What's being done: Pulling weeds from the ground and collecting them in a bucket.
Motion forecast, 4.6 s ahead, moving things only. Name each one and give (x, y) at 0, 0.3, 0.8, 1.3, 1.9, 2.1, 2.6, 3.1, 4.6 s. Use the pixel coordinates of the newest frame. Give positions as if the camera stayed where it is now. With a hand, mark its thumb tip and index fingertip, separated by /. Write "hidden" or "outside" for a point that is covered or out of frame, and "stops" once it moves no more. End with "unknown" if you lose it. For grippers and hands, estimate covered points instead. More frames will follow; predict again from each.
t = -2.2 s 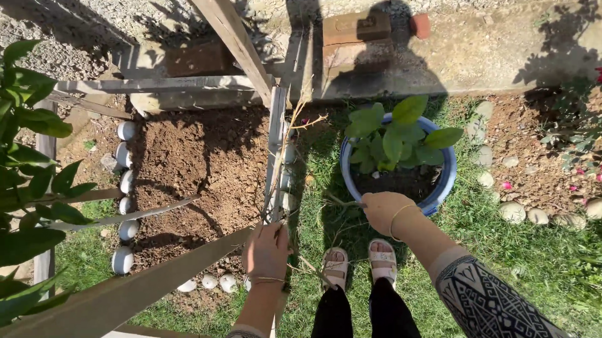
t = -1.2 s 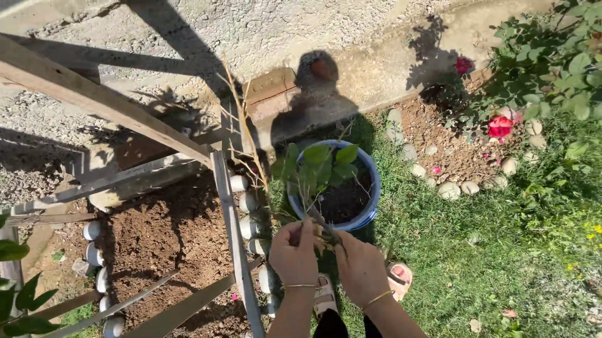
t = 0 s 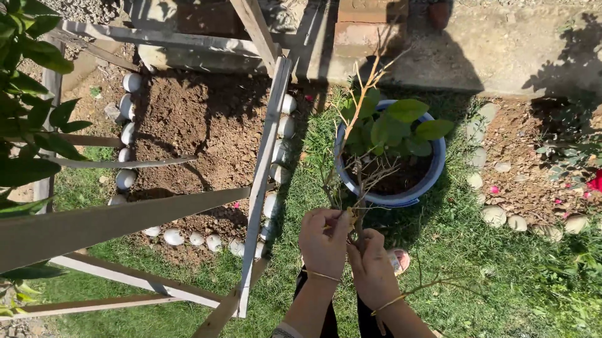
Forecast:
bunch of dry branches with withered leaves: (357, 188) (383, 193) (529, 234) outside outside outside outside outside outside
left hand: (347, 217)/(342, 216) (371, 218)/(366, 217) (518, 247)/(510, 239) outside outside outside outside outside (452, 142)/(463, 161)
right hand: (352, 246)/(363, 235) (371, 249)/(385, 235) (500, 278)/(513, 272) outside/(599, 313) outside outside outside outside/(600, 177) (506, 77)/(478, 80)

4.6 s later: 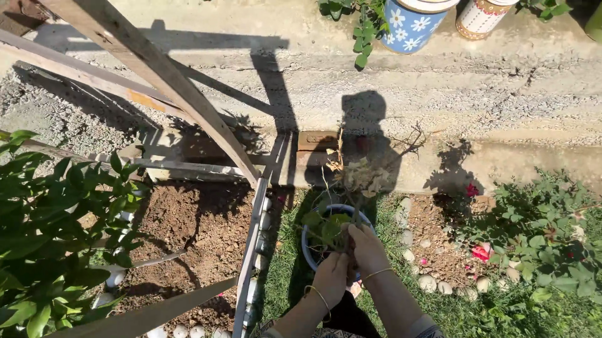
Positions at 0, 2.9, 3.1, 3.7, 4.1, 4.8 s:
bunch of dry branches with withered leaves: (359, 192) (414, 254) (414, 241) (434, 263) (393, 269) outside
small red and white packet: hidden (296, 189) (320, 168) (353, 258) (317, 316) outside
left hand: (341, 251)/(349, 259) (291, 204)/(286, 199) (314, 184)/(307, 180) (337, 261)/(336, 260) (312, 301)/(310, 296) outside
right hand: (352, 225)/(343, 226) (414, 275)/(409, 281) (405, 271)/(398, 276) (444, 306)/(439, 305) (409, 317)/(398, 318) outside

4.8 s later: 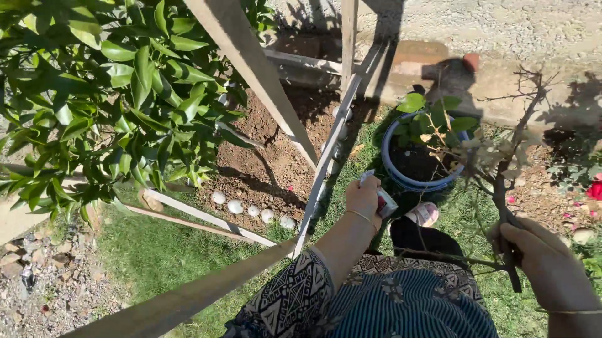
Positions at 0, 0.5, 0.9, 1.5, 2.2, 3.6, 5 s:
bunch of dry branches with withered leaves: (499, 178) outside outside outside outside hidden hidden
small red and white packet: (381, 197) (550, 249) outside outside outside hidden hidden
left hand: (374, 180)/(372, 183) (546, 245)/(542, 235) outside outside outside unknown
right hand: (509, 226)/(491, 232) outside/(600, 337) outside outside outside unknown

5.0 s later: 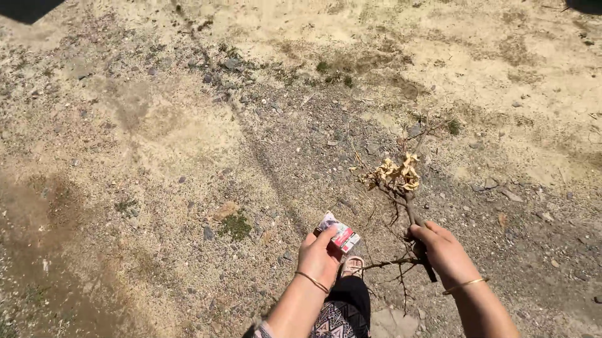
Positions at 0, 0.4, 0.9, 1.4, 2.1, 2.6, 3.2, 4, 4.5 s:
bunch of dry branches with withered leaves: (404, 195) (501, 96) outside outside outside outside outside outside outside
small red and white packet: (339, 232) (423, 111) (558, 20) outside outside outside outside outside outside
left hand: (332, 228)/(332, 225) (419, 103)/(418, 104) (559, 11)/(553, 13) outside outside outside outside outside outside
right hand: (415, 229)/(412, 234) (509, 111)/(504, 123) outside outside outside outside outside outside outside

